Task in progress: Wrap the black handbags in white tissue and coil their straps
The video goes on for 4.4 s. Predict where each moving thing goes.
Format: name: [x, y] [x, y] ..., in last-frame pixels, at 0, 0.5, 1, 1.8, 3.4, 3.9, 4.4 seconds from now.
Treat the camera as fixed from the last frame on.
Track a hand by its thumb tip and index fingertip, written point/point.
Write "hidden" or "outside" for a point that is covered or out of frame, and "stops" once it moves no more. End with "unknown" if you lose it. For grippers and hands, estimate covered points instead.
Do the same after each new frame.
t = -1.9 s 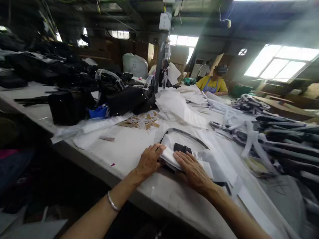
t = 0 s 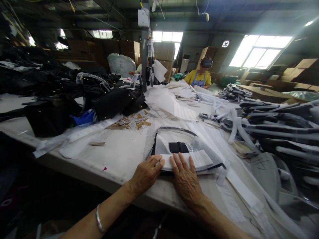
black handbag wrapped in white tissue: [183, 158] [185, 158] [185, 153] [175, 146] [170, 135] [170, 147] [172, 146]
left hand: [160, 170]/[166, 163] [160, 154]/[155, 149] [165, 173]/[173, 156] [153, 153]/[157, 145] [145, 152]/[148, 141] [161, 158]/[166, 151] [163, 159]/[168, 150]
right hand: [173, 171]/[170, 159] [169, 175]/[173, 157] [176, 164]/[173, 153] [206, 167]/[199, 164] [178, 163]/[178, 153] [172, 146]/[172, 151] [162, 134]/[164, 134]

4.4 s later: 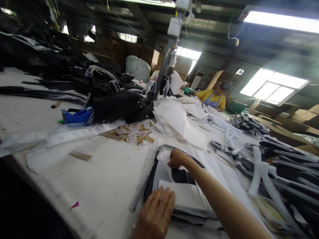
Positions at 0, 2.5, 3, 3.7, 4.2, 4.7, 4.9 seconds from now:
black handbag wrapped in white tissue: [180, 191] [184, 173] [196, 213] [204, 235] [205, 234] [202, 228] [203, 229]
clear tape strip: [169, 171] [148, 180] [173, 230] outside outside outside outside
left hand: [165, 212]/[174, 196] [135, 189]/[142, 174] [166, 227]/[177, 216] outside/[185, 238] [163, 236]/[182, 221] [170, 236]/[180, 227] [169, 234]/[180, 224]

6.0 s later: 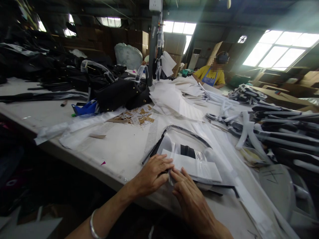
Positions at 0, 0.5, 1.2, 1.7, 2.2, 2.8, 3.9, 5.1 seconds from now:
clear tape strip: [170, 178] [172, 184] [169, 189] [173, 166] [173, 156] hidden hidden hidden
left hand: [168, 173]/[176, 166] [171, 174]/[175, 169] [171, 172]/[176, 168] [174, 172]/[173, 168] [171, 163]/[173, 168] [175, 170]/[180, 168] [168, 173]/[179, 167] [172, 174]/[181, 167]
right hand: [176, 190]/[173, 192] [174, 200]/[171, 207] [173, 202]/[171, 211] [175, 158]/[176, 164] [176, 159]/[177, 164] [176, 159]/[177, 164] outside outside

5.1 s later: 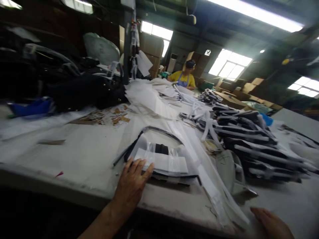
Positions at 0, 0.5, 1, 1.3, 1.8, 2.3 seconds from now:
black handbag wrapped in white tissue: [161, 161] [158, 163] [160, 164] [159, 162] [160, 160] [154, 159]
clear tape strip: hidden [172, 175] [146, 165] [148, 165] [149, 155] [146, 164]
left hand: [142, 174]/[152, 165] [146, 177]/[152, 166] [148, 178]/[152, 165] [148, 176]/[151, 164] [147, 176]/[151, 165] [143, 178]/[144, 165]
right hand: [251, 202]/[256, 210] [173, 173]/[179, 177] [149, 164]/[148, 163] [145, 167]/[148, 158] [145, 153]/[145, 135] [145, 161]/[148, 142]

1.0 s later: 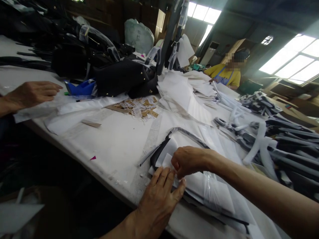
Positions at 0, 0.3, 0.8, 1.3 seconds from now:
black handbag wrapped in white tissue: [195, 183] [195, 181] [195, 177] [187, 171]
clear tape strip: [177, 177] [178, 175] [180, 163] [175, 172]
left hand: [179, 194]/[185, 180] [179, 192]/[185, 178] [177, 191]/[184, 180] [172, 190]/[175, 176]
right hand: [182, 177]/[180, 175] [175, 177]/[179, 167] [176, 160]/[178, 137] [174, 169]/[178, 146]

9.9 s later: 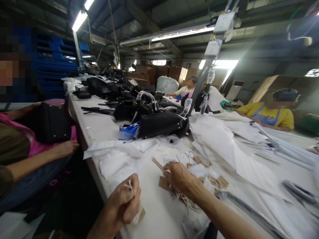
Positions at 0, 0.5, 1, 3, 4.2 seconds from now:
small cardboard strip: [159, 165] [164, 158] [172, 151] hidden hidden
hang tag with white string: [135, 202] [127, 196] [139, 195] hidden hidden
left hand: [131, 190]/[132, 197] [130, 192]/[131, 201] [142, 192]/[144, 199] [167, 138]/[166, 140] unknown
right hand: [166, 173]/[166, 175] [166, 163]/[168, 160] [179, 154]/[177, 154] [179, 172]/[177, 168] unknown

